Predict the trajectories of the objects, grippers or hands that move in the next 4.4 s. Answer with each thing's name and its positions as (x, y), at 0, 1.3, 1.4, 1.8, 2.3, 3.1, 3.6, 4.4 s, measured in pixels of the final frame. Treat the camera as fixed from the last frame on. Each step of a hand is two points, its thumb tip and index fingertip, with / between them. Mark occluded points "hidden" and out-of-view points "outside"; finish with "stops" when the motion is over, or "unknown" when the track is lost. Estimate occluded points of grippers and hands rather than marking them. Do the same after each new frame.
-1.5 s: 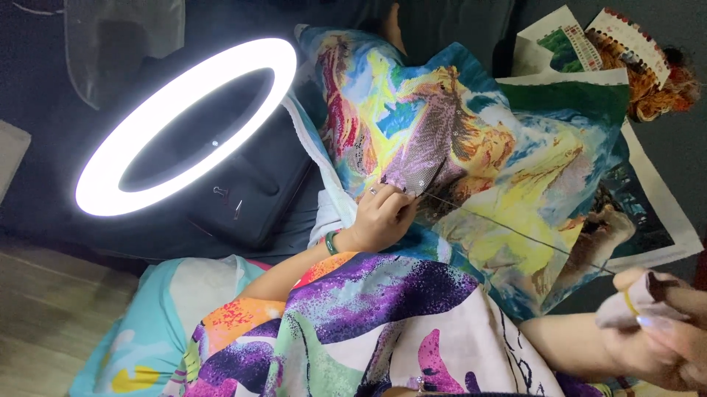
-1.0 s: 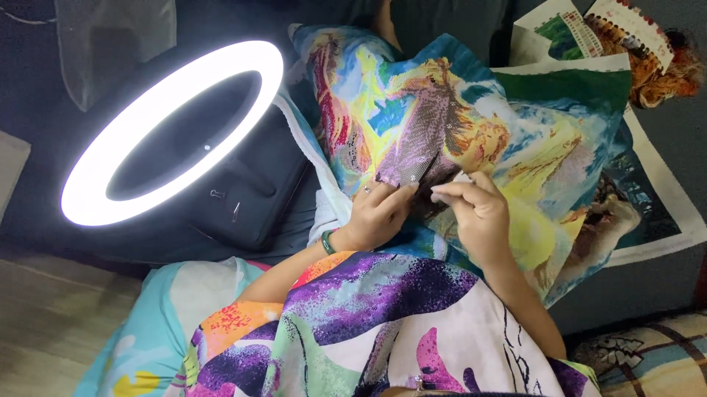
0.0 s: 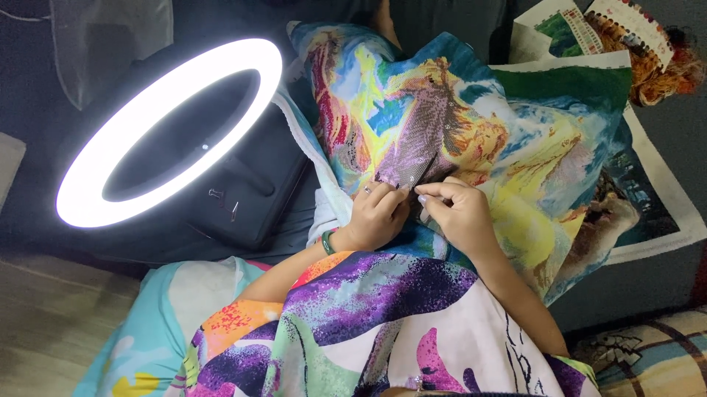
right hand: (422, 200)/(414, 190) (418, 188)/(421, 188) (418, 186)/(420, 188) (420, 190)/(420, 190) (426, 192)/(420, 191) (421, 186)/(422, 187) (420, 188)/(421, 188) (416, 190)/(421, 188)

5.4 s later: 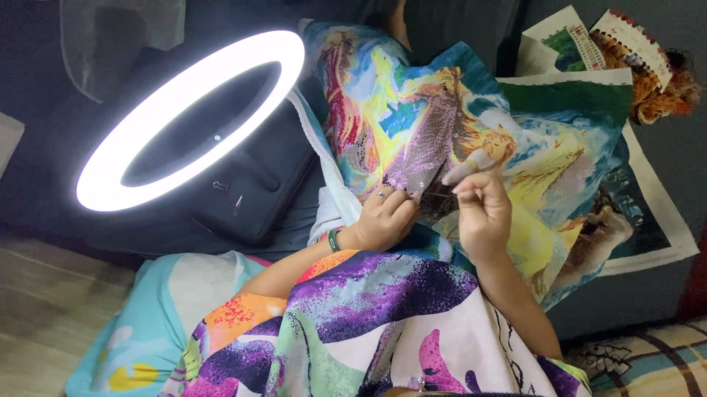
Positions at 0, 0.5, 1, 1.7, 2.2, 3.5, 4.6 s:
sewing needle with dark thread: (451, 194) (623, 242) (613, 249) (428, 191) stops
left hand: (419, 202)/(412, 207) (417, 197)/(403, 213) (424, 196)/(413, 193) stops
right hand: (464, 183)/(459, 200) (626, 220)/(633, 247) (623, 245)/(629, 246) (434, 194)/(432, 191) (432, 200)/(426, 192) (429, 192)/(429, 188) (429, 187)/(428, 189)

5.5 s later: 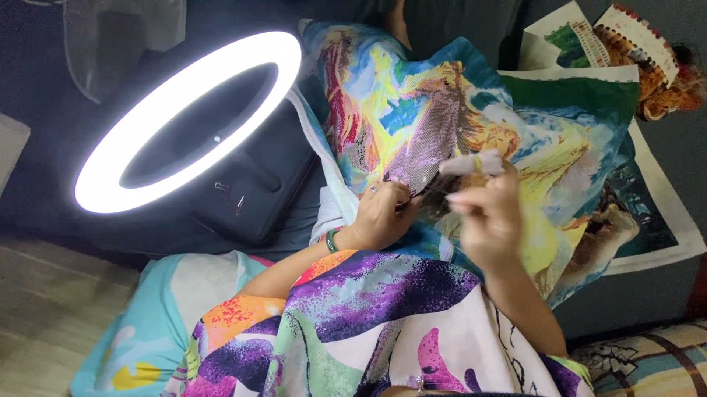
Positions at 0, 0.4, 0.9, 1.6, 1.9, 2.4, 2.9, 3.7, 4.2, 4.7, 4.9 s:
sewing needle with dark thread: (445, 202) (625, 308) (440, 197) (424, 189) (424, 189) (424, 190) (423, 189) (445, 202) (578, 284) (427, 192) (425, 190)
left hand: (416, 195)/(405, 205) (413, 193)/(405, 197) (411, 199)/(419, 197) (412, 194)/(416, 188) (412, 194)/(417, 192) (411, 194)/(417, 190) (411, 196)/(417, 190) (416, 197)/(406, 204) (410, 193)/(421, 185) (410, 196)/(413, 185) (412, 194)/(416, 187)
right hand: (454, 193)/(449, 210) (621, 326)/(634, 315) (449, 196)/(445, 195) (433, 198)/(427, 189) (433, 198)/(425, 188) (432, 194)/(428, 185) (427, 186)/(429, 188) (452, 193)/(451, 205) (606, 278)/(588, 284) (434, 198)/(432, 190) (434, 199)/(428, 189)

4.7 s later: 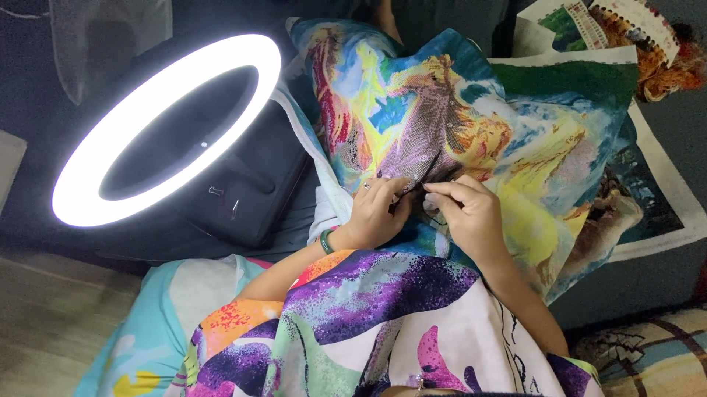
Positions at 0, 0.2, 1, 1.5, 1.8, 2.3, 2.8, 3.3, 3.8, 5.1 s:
sewing needle with dark thread: (422, 189) (420, 187) (419, 186) (420, 185) (418, 185) (415, 187) (473, 211) (588, 261) (424, 188) (421, 186)
left hand: (405, 193)/(408, 182) (407, 191)/(412, 184) (410, 193)/(414, 191) (407, 194)/(412, 189) (407, 193)/(413, 189) (409, 193)/(412, 192) (412, 194)/(402, 202) (408, 191)/(420, 180) (408, 192)/(414, 184) (410, 194)/(414, 191)
right hand: (429, 194)/(427, 187) (430, 196)/(423, 186) (429, 197)/(421, 186) (426, 189)/(423, 183) (423, 185)/(425, 184) (422, 179)/(424, 168) (483, 202)/(484, 219) (608, 252)/(597, 255) (434, 195)/(427, 186) (433, 193)/(423, 184)

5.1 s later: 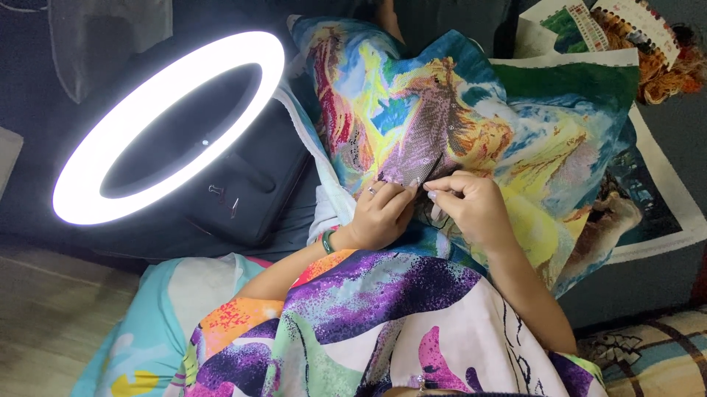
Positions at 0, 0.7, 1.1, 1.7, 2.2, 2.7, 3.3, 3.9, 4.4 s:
sewing needle with dark thread: (422, 187) (422, 186) (421, 186) (416, 192) (608, 298) (432, 190) (423, 188) stops
right hand: (435, 194)/(424, 185) (430, 190)/(425, 186) (423, 185)/(427, 185) (420, 184)/(420, 193) (631, 341)/(633, 310) (438, 193)/(435, 188) (430, 195)/(425, 186) stops

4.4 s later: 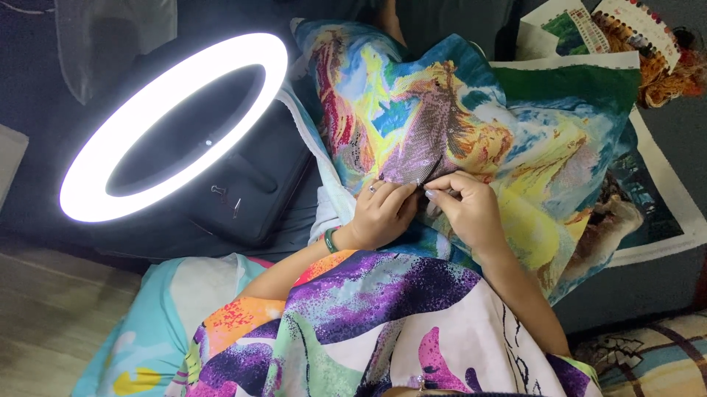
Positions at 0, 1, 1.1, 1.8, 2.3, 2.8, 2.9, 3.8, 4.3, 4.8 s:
sewing needle with dark thread: (422, 189) (417, 184) (414, 185) (415, 187) (628, 278) (469, 205) (477, 203) (659, 290) (672, 319) (471, 214)
left hand: (415, 192)/(415, 188) (414, 193)/(412, 192) (414, 194)/(413, 195) (417, 195)/(414, 195) (416, 192)/(409, 199) (416, 201)/(420, 195) (413, 197)/(414, 196) (412, 194)/(408, 192) (413, 194)/(409, 190) (425, 191)/(428, 175)
right hand: (430, 195)/(424, 185) (421, 181)/(420, 166) (414, 182)/(422, 180) (414, 181)/(425, 189) (641, 274)/(647, 289) (478, 204)/(471, 209) (483, 200)/(483, 206) (680, 304)/(669, 324) outside/(687, 348) (478, 214)/(474, 216)

